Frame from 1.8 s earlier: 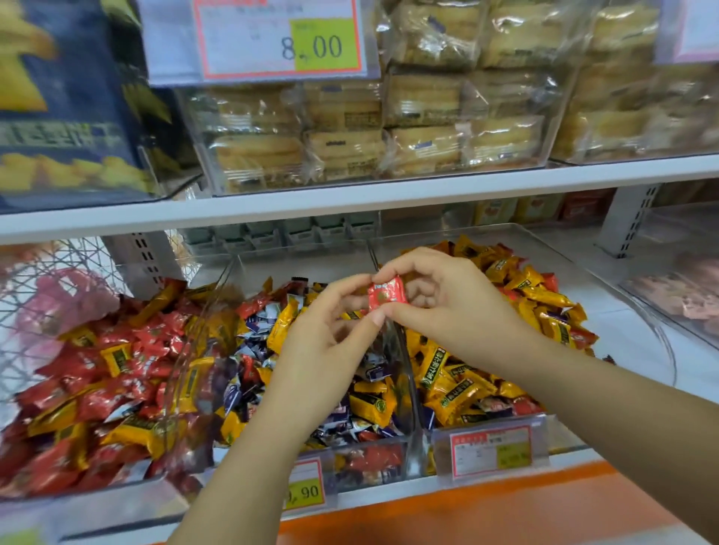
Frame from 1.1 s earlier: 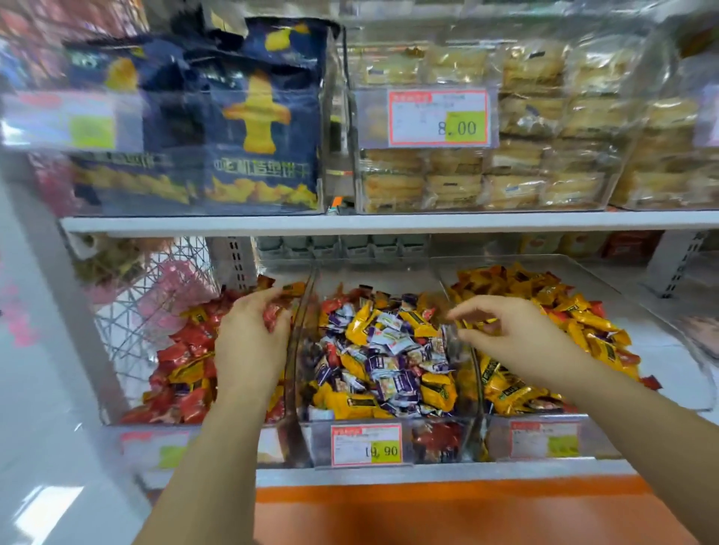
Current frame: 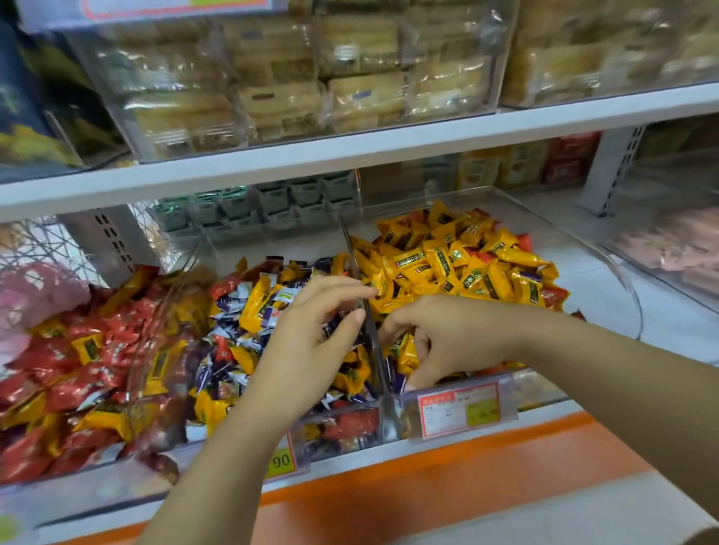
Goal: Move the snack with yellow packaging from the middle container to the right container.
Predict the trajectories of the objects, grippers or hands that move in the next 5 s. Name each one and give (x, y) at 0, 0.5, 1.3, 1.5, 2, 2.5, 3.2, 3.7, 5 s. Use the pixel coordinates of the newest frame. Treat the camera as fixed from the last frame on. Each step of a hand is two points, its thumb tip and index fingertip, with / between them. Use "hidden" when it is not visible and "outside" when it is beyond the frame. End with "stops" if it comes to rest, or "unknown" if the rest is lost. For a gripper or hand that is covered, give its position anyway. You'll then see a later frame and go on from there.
purple and white wrapped candy: hidden hidden (396, 311) (364, 301) hidden hidden hidden hidden hidden
purple and white wrapped candy: hidden hidden hidden hidden (397, 354) (401, 326) (406, 285) hidden hidden
red wrapped candy: hidden hidden hidden hidden hidden hidden (452, 322) (439, 321) (82, 323)
left hand: (363, 307)/(386, 290) (364, 308)/(389, 291) (391, 320)/(399, 284) (363, 303)/(367, 284) (309, 297)/(320, 271) (347, 310)/(362, 286) (329, 288)/(350, 272) (339, 291)/(361, 279) (116, 306)/(106, 273)
right hand: (396, 383)/(371, 338) (392, 383)/(382, 371) (400, 289)/(402, 289) (382, 283)/(378, 273) (397, 349)/(395, 350) (430, 359)/(416, 361) (401, 286)/(387, 279) (447, 320)/(428, 310) (332, 297)/(315, 282)

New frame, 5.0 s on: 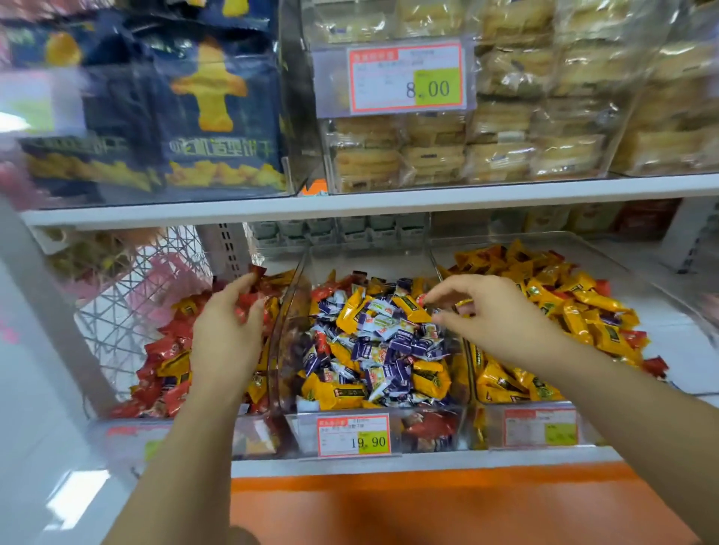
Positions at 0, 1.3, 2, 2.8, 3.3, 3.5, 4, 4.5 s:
red wrapped candy: hidden (620, 392) (649, 385) (628, 380) (608, 369) (599, 373) (624, 358) (456, 312)
red wrapped candy: hidden (571, 396) (558, 394) (554, 390) (561, 389) (559, 391) (552, 367) (372, 304)
left hand: (259, 295)/(252, 268) (597, 419)/(612, 376) (580, 426)/(598, 377) (567, 413)/(599, 391) (564, 406)/(580, 386) (568, 409)/(582, 391) (562, 384)/(598, 366) (384, 303)/(407, 281)
right hand: (430, 311)/(417, 297) (623, 418)/(601, 397) (638, 396)/(618, 377) (608, 390)/(593, 375) (589, 378)/(580, 371) (584, 382)/(575, 375) (600, 363)/(589, 353) (443, 319)/(430, 300)

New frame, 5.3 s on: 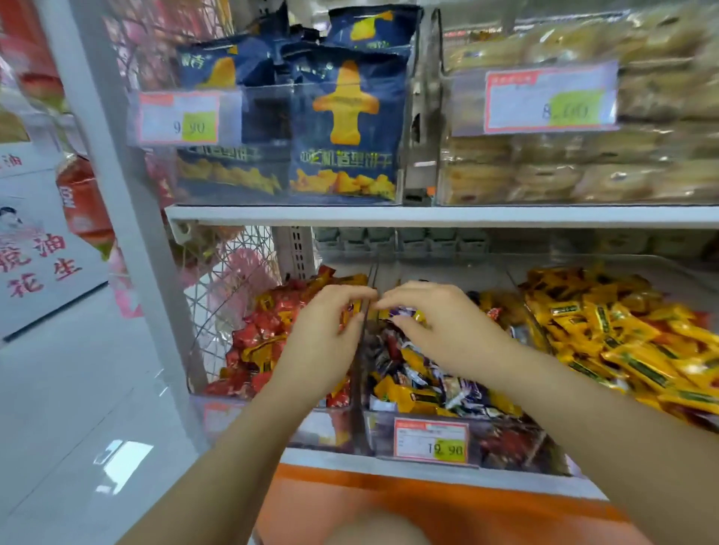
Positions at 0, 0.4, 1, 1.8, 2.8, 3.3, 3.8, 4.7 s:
purple and white wrapped candy: hidden hidden (630, 381) (623, 341) hidden hidden hidden hidden
purple and white wrapped candy: hidden (630, 426) (630, 426) hidden (648, 422) (541, 338) (540, 341) (496, 377)
left hand: (360, 308)/(377, 288) (546, 327)/(565, 316) (572, 333)/(605, 326) (633, 360)/(654, 325) (499, 326)/(514, 308) (498, 322)/(514, 306) (495, 319)/(514, 306) (476, 308)/(499, 291)
right hand: (391, 311)/(366, 301) (605, 363)/(586, 360) (659, 391)/(635, 368) (627, 341)/(633, 336) (631, 418)/(618, 389) (532, 344)/(517, 313) (532, 353)/(532, 344) (533, 289)/(518, 261)

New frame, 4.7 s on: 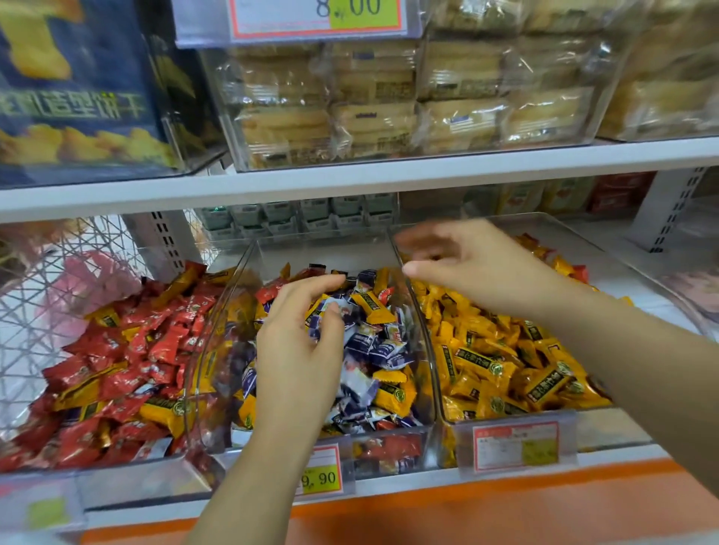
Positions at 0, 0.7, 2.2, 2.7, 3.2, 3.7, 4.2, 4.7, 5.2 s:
purple and white wrapped candies: hidden hidden (619, 363) (602, 368) (593, 370) (576, 298) (293, 298) hidden hidden
left hand: (337, 299)/(354, 276) (650, 363)/(674, 349) (613, 368)/(653, 358) (598, 371)/(619, 364) (597, 378)/(607, 368) (575, 313)/(614, 291) (327, 296)/(330, 250) (563, 312)/(595, 297) (636, 393)/(646, 357)
right hand: (398, 267)/(382, 234) (698, 338)/(712, 330) (700, 334)/(692, 322) (705, 337)/(703, 328) (705, 337)/(703, 329) (648, 302)/(639, 294) (478, 315)/(463, 308) (658, 309)/(652, 301) (715, 327)/outside

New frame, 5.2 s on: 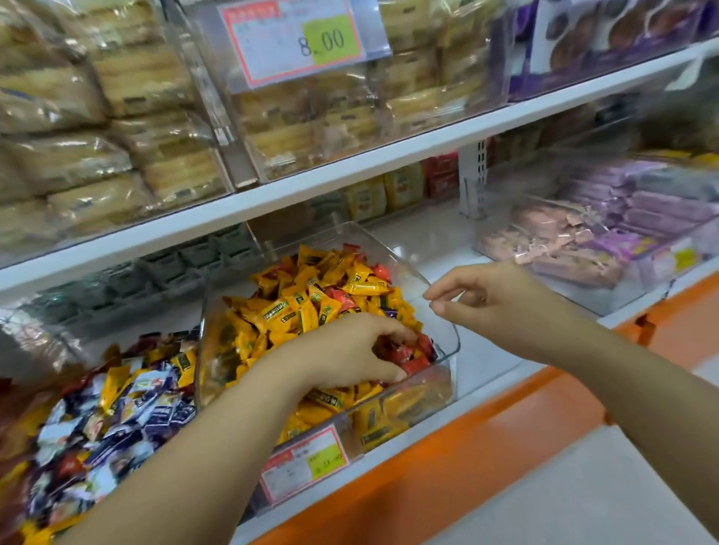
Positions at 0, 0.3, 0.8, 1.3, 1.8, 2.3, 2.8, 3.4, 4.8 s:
bunch of red wrapped candies: (409, 357) (405, 363) (417, 360) (416, 358) (409, 354) (288, 314) outside hidden hidden
left hand: (408, 372)/(421, 333) (399, 376)/(411, 339) (418, 386)/(438, 348) (419, 378)/(443, 350) (417, 344)/(423, 344) (265, 322)/(267, 315) outside (50, 372)/(64, 354) (402, 368)/(405, 359)
right hand: (428, 301)/(420, 300) (428, 303)/(420, 302) (421, 307)/(412, 304) (423, 305)/(411, 303) (421, 307)/(411, 304) (326, 299)/(314, 298) (148, 388)/(154, 363) (171, 386)/(158, 377) (430, 289)/(422, 280)

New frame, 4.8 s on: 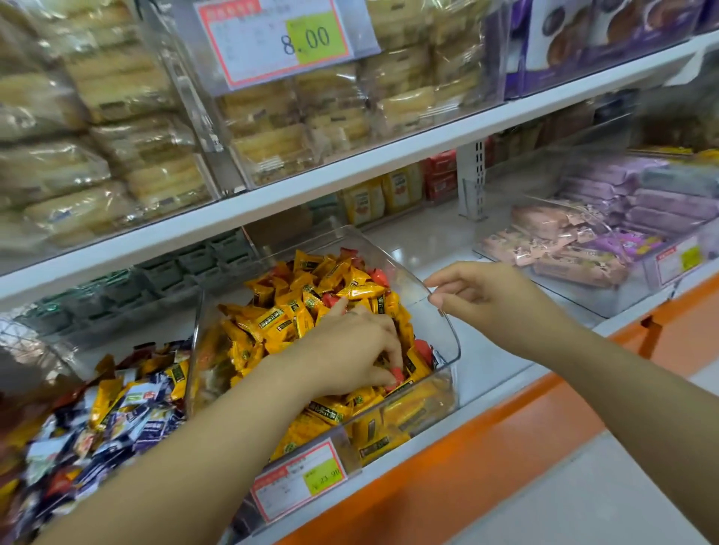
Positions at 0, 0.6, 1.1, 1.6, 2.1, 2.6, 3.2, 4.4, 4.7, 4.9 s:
red wrapped candy: (422, 352) (430, 360) (426, 364) (424, 357) (427, 361) (428, 358) (341, 333) hidden hidden hidden
left hand: (401, 376)/(403, 366) (433, 353)/(438, 348) (425, 363)/(433, 349) (445, 374)/(442, 356) (446, 374)/(438, 351) (436, 355)/(431, 353) (325, 342)/(326, 332) (118, 381)/(138, 359) (265, 331)/(278, 319) (304, 294)/(313, 271)
right hand: (428, 294)/(419, 284) (429, 294)/(420, 285) (430, 292)/(421, 283) (430, 294)/(419, 283) (428, 294)/(420, 284) (431, 295)/(421, 283) (336, 326)/(309, 301) (220, 357)/(200, 348) (368, 300)/(351, 289) (372, 289)/(353, 281)

